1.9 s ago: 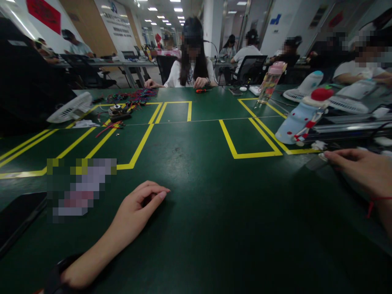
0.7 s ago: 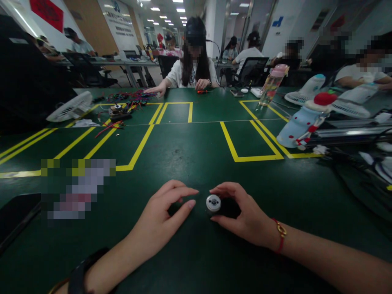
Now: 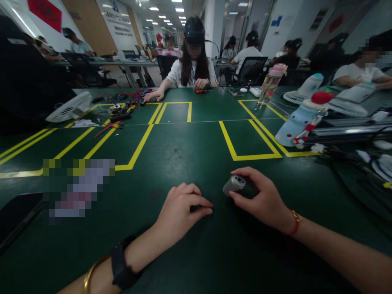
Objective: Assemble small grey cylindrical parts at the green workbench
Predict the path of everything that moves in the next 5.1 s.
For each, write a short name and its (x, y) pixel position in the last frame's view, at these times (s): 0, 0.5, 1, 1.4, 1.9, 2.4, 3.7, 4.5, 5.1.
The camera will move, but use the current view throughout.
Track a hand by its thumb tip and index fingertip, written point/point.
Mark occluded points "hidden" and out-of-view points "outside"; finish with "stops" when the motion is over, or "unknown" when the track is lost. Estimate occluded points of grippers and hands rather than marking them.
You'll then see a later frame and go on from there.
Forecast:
grey metal cylinder: (234, 185) (324, 167) (320, 166) (320, 166) (320, 166) (320, 166) (238, 190) (213, 204) (239, 194)
left hand: (210, 210)/(214, 206) (160, 186)/(160, 184) (158, 186)/(161, 185) (160, 188)/(163, 188) (161, 188)/(163, 190) (164, 189)/(165, 190) (163, 194)/(164, 195) (210, 205)/(217, 204) (209, 209)/(212, 208)
right hand: (234, 192)/(234, 174) (310, 165)/(325, 155) (217, 205)/(213, 204) (327, 153)/(326, 153) (333, 157)/(336, 158) (330, 158)/(333, 160) (247, 196)/(240, 180) (214, 221)/(212, 193) (237, 205)/(232, 185)

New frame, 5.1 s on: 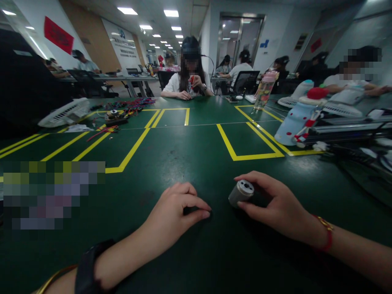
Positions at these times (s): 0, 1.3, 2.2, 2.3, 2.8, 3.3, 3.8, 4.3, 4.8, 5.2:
grey metal cylinder: (241, 194) (328, 165) (328, 165) (328, 165) (328, 165) (327, 164) (244, 190) (215, 204) (223, 202) (261, 173)
tiny dark metal ring: hidden (209, 213) hidden hidden hidden hidden hidden (215, 201) (211, 210) (210, 212)
left hand: (208, 213)/(211, 211) (160, 203)/(161, 205) (161, 203)/(159, 214) (160, 202)/(158, 214) (159, 203)/(157, 213) (157, 202)/(157, 214) (162, 201)/(160, 212) (197, 200)/(202, 196) (209, 211)/(211, 210) (175, 194)/(177, 190)
right hand: (240, 205)/(233, 182) (311, 165)/(322, 148) (337, 155)/(341, 157) (340, 154)/(344, 156) (340, 156)/(347, 156) (330, 162)/(339, 159) (255, 197)/(248, 180) (218, 226)/(215, 190) (223, 217)/(216, 197) (256, 182)/(259, 164)

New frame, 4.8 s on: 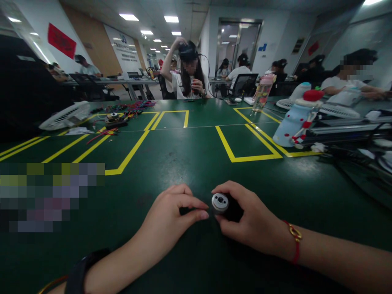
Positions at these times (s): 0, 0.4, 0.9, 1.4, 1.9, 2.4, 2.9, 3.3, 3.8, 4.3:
grey metal cylinder: (220, 203) (258, 174) (291, 168) (321, 163) (321, 163) (321, 163) (321, 163) (323, 161) (213, 206) (214, 206)
left hand: (206, 212)/(208, 211) (172, 196)/(175, 191) (152, 188)/(154, 193) (154, 190)/(154, 196) (152, 192)/(152, 198) (152, 193)/(153, 199) (153, 192)/(154, 198) (154, 192)/(155, 198) (156, 192)/(156, 197) (215, 201)/(218, 202)
right hand: (220, 218)/(213, 198) (253, 183)/(256, 165) (284, 168)/(298, 147) (268, 169)/(266, 167) (334, 156)/(337, 157) (331, 156)/(334, 155) (330, 156)/(334, 153) (313, 165)/(329, 156) (220, 223)/(214, 206) (217, 224)/(214, 193)

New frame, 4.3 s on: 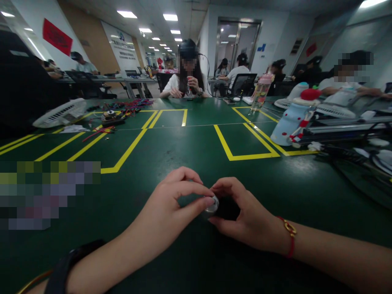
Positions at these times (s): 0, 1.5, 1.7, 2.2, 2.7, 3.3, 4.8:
grey metal cylinder: (212, 204) (320, 164) (320, 164) (320, 164) (320, 164) (320, 164) (214, 201)
tiny dark metal ring: (204, 211) (204, 211) hidden hidden hidden hidden (216, 197)
left hand: (212, 198)/(216, 200) (152, 192)/(153, 195) (153, 192)/(153, 196) (154, 192)/(155, 196) (154, 193)/(155, 196) (154, 193)/(155, 197) (198, 197)/(202, 188)
right hand: (214, 222)/(212, 190) (208, 217)/(203, 203) (258, 167)/(256, 164) (324, 154)/(330, 155) (331, 152)/(336, 154) (327, 155)/(328, 154) (216, 221)/(218, 183)

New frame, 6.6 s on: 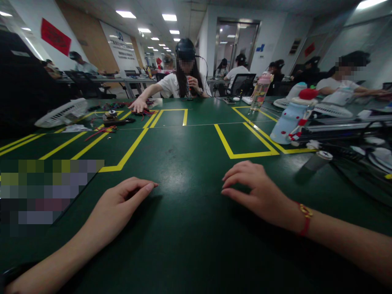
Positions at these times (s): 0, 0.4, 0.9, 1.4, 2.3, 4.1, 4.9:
grey metal cylinder: (318, 161) (318, 161) (318, 161) (318, 161) (228, 195) (320, 158) (316, 160)
left hand: (156, 184)/(157, 188) (157, 185)/(158, 189) (158, 186)/(160, 190) (157, 185)/(159, 190) (158, 187)/(160, 189) (164, 183)/(165, 187) (165, 185)/(164, 190)
right hand: (224, 193)/(224, 189) (324, 149)/(329, 151) (325, 152)/(330, 153) (327, 153)/(328, 155) (236, 208)/(230, 189) (305, 160)/(319, 142) (311, 149)/(313, 150)

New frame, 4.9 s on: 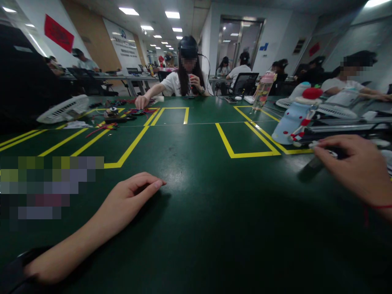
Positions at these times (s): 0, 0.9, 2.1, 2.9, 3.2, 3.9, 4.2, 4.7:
grey metal cylinder: (317, 162) (317, 162) (319, 160) (221, 199) (221, 200) (309, 157) (313, 156) (322, 153)
tiny dark metal ring: hidden hidden hidden (219, 191) (212, 189) (210, 210) (210, 210) hidden
left hand: (164, 183)/(164, 188) (164, 183)/(163, 188) (163, 184)/(164, 188) (214, 192)/(218, 189) (212, 192)/(214, 193) (162, 181)/(163, 184) (170, 185)/(169, 190) (169, 187)/(167, 191)
right hand: (314, 150)/(316, 151) (334, 152)/(337, 153) (307, 163)/(320, 151) (221, 216)/(222, 185) (223, 216)/(218, 189) (298, 160)/(303, 147) (277, 167)/(281, 150) (271, 156)/(267, 155)

